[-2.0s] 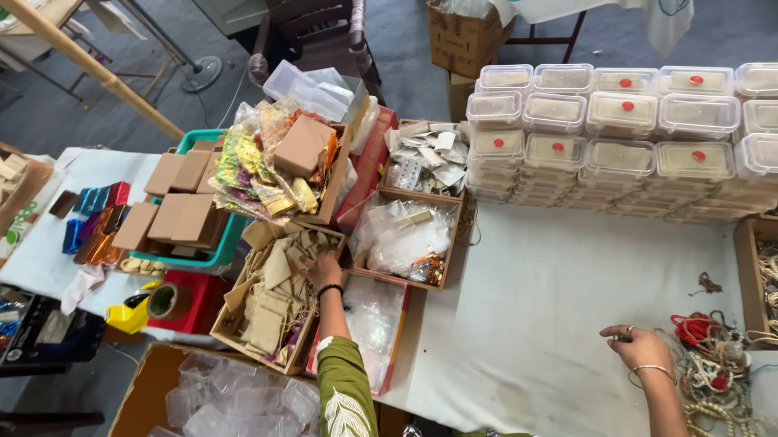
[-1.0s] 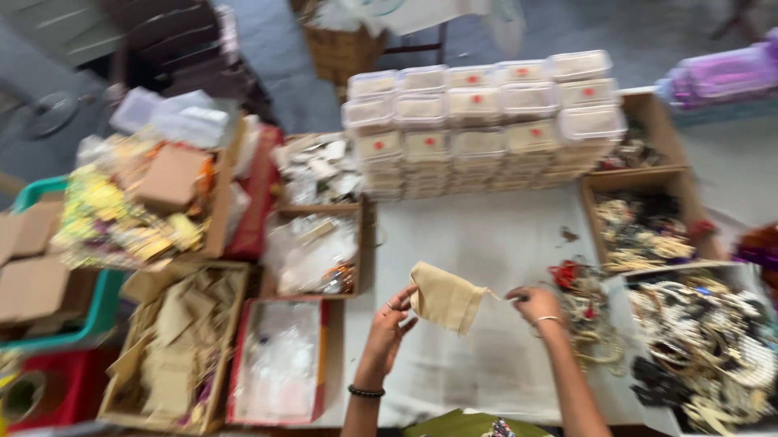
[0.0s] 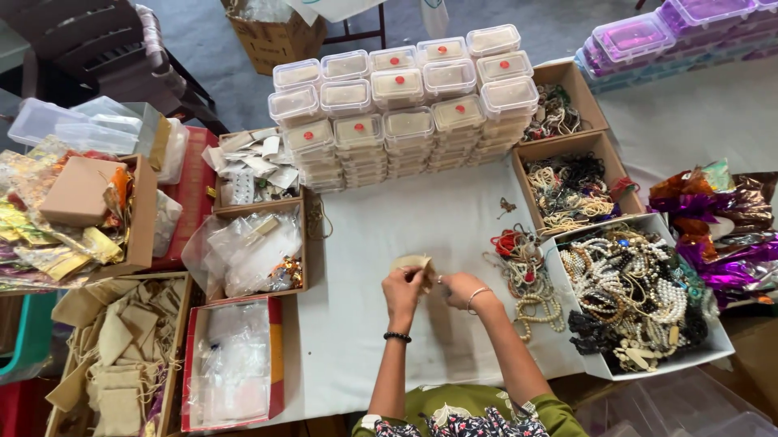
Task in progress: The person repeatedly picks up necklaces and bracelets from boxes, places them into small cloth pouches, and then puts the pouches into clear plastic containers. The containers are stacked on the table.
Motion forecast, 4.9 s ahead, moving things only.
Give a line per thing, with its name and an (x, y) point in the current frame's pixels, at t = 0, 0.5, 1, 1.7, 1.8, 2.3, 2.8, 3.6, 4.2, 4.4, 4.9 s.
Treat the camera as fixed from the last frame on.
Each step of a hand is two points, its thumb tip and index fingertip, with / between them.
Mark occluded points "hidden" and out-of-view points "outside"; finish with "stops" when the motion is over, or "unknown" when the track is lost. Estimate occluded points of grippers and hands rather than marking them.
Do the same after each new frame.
small dark jewelry piece: (445, 289) (443, 277) (435, 262) hidden hidden hidden hidden hidden hidden hidden hidden
left hand: (421, 270)/(419, 266) (410, 267)/(409, 264) (410, 265)/(410, 264) (404, 274)/(406, 261) (404, 272)/(406, 263) (394, 303)/(391, 293) (396, 289)/(399, 283) (412, 290)/(411, 287) (404, 270)/(404, 266) (407, 284)/(405, 270) (396, 260)/(398, 257)
right hand: (450, 296)/(438, 284) (451, 291)/(429, 264) (429, 272)/(434, 249) (432, 260)/(427, 251) (435, 259)/(429, 251) (452, 292)/(444, 279) (441, 283)/(441, 282) (428, 282)/(427, 280) (427, 269)/(426, 265) (431, 277)/(428, 267) (432, 253)/(431, 254)

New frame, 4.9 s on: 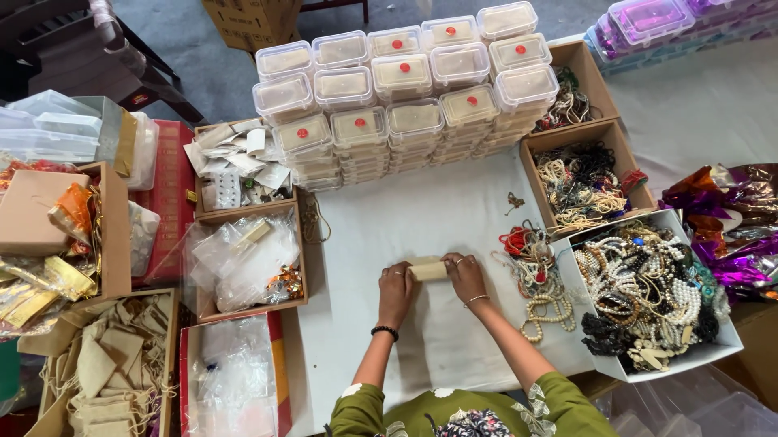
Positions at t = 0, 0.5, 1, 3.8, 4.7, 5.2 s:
beige cloth drawstring pouch: (428, 269) (426, 268) (426, 274) (426, 297) stops
right hand: (444, 260)/(443, 260) (435, 259)/(442, 260) (428, 272)/(443, 260) (435, 296)/(442, 286) stops

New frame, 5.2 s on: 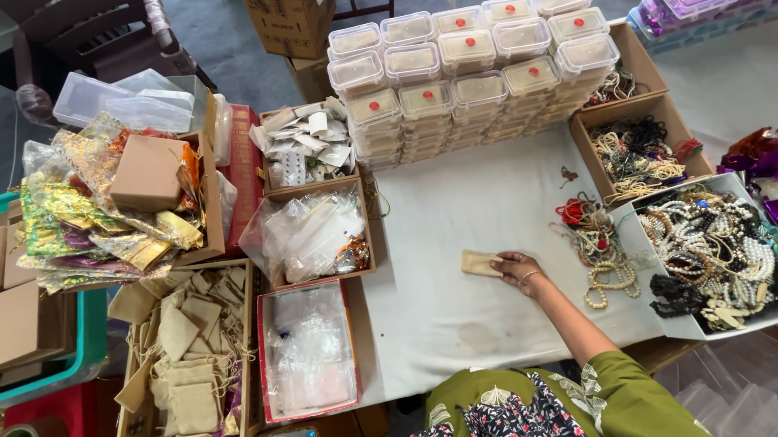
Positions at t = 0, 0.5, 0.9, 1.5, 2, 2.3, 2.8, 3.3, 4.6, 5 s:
beige cloth drawstring pouch: (481, 263) (482, 265) (486, 261) (510, 283) (522, 253) (500, 254) (500, 253) (499, 254) (519, 203) (548, 75)
clear plastic lidded container: hidden hidden (261, 399) (474, 255) (494, 237) (506, 241) (506, 245) (505, 253) (522, 203) (549, 74)
right hand: (492, 263)/(497, 257) (493, 264)/(497, 257) (498, 261)/(500, 253) (518, 282)/(518, 272) (534, 265)/(532, 250) (515, 254)/(506, 252) (530, 252)/(511, 233) (543, 267)/(513, 252) (537, 211)/(536, 202) (561, 91)/(562, 80)

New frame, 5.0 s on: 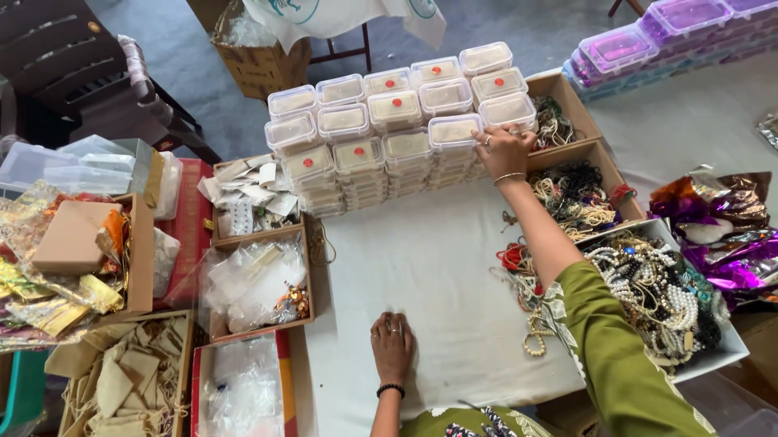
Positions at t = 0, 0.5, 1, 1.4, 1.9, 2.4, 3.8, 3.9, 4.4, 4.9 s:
cream multi-strand bead necklace: hidden hidden hidden (577, 200) (575, 205) (566, 188) (401, 308) (399, 308) (377, 339) (395, 329)
dark red bead strand: hidden hidden hidden hidden hidden hidden (379, 310) (377, 309) (379, 319) (407, 265)
green bead strand: hidden hidden hidden hidden hidden hidden (423, 310) (423, 309) (454, 302) (454, 302)
left hand: (404, 327)/(399, 315) (403, 332)/(399, 316) (403, 327)/(398, 313) (401, 326)/(395, 314) (401, 329)/(396, 316) (399, 319)/(397, 310) (375, 328)/(361, 313) (372, 324)/(361, 315) (378, 358)/(379, 350) (378, 378)/(380, 367)
right hand: (475, 144)/(473, 134) (484, 142)/(476, 125) (564, 212)/(563, 199) (583, 198)/(583, 189) (584, 183)/(588, 183) (581, 154)/(581, 150) (446, 307)/(446, 286) (451, 306)/(452, 292) (390, 318)/(386, 308) (414, 243)/(414, 242)

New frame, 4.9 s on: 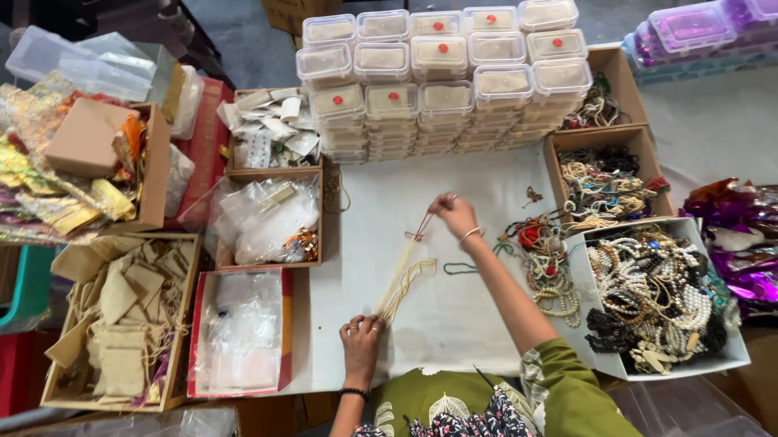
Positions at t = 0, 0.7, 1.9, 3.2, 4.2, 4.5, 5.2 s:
cream multi-strand bead necklace: (400, 286) (409, 291) (411, 244) (460, 228) (465, 214) (464, 213) (445, 223)
dark red bead strand: (421, 227) (505, 219) hidden hidden hidden hidden hidden
left hand: (376, 330)/(381, 319) (372, 323)/(374, 313) (426, 244)/(422, 245) (476, 215)/(482, 221) (470, 243)/(483, 241) (434, 214)/(483, 222) (432, 189)/(471, 214)
right hand: (433, 205)/(433, 204) (462, 257)/(463, 244) (592, 166)/(601, 134) (477, 212)/(479, 201) (482, 193)/(485, 180) (481, 194)/(480, 183) (461, 214)/(459, 198)

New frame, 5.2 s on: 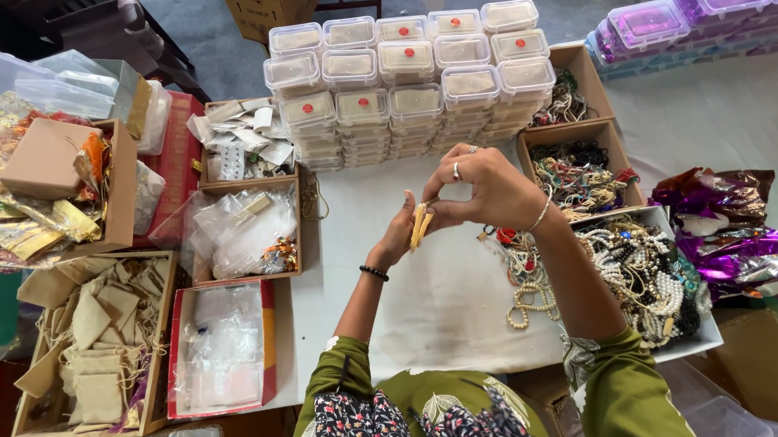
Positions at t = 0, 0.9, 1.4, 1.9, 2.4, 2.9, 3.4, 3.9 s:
cream multi-strand bead necklace: (419, 225) (419, 228) (429, 232) (427, 245) (421, 239) (422, 239) (418, 242) (422, 237)
left hand: (406, 191)/(446, 214) (414, 213)/(464, 240) (405, 220)/(455, 238) (404, 226)/(451, 239) (390, 221)/(425, 209) (396, 213)/(431, 200) (403, 211)/(435, 202) (403, 211)/(442, 201)
right hand: (429, 215)/(428, 200) (446, 189)/(432, 177) (453, 199)/(444, 185) (452, 215)/(449, 208) (448, 223)/(441, 215) (438, 231)/(430, 222) (421, 233)/(411, 224) (434, 202)/(428, 195)

